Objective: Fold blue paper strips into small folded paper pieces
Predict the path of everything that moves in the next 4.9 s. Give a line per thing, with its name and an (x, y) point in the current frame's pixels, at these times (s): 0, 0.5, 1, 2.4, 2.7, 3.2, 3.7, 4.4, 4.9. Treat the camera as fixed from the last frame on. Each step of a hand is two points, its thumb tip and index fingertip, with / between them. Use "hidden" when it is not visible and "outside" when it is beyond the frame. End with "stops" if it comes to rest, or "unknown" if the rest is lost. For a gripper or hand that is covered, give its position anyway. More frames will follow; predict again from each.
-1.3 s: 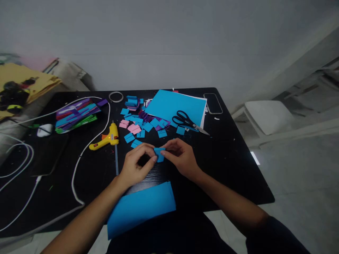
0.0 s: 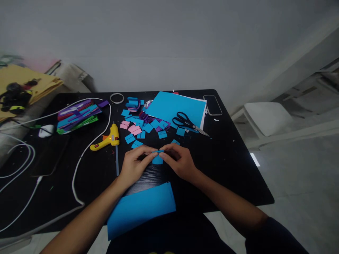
creased blue paper strip: (158, 158) (159, 161) (160, 159) (156, 148) (157, 151) (158, 150) (158, 150) stops
left hand: (156, 153)/(157, 152) (157, 155)/(157, 156) (156, 154)/(157, 154) (156, 152)/(158, 149) (157, 154)/(156, 157) (156, 153)/(156, 157) (156, 152)/(158, 147) (153, 152)/(153, 150) (150, 150)/(150, 151)
right hand: (160, 154)/(160, 152) (160, 154)/(160, 155) (161, 152)/(161, 154) (160, 155)/(159, 151) (155, 162)/(159, 152) (159, 153)/(159, 152) (160, 152)/(161, 147) (167, 148)/(168, 140) (165, 149)/(167, 147)

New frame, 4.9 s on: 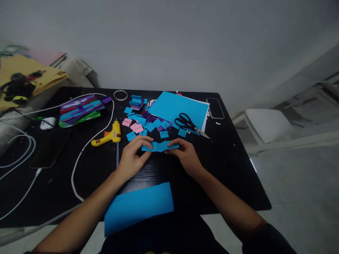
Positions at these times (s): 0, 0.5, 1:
left hand: (151, 148)/(152, 150) (148, 149)/(150, 149) (151, 147)/(148, 138)
right hand: (166, 149)/(168, 147) (166, 148)/(168, 142) (165, 149)/(169, 135)

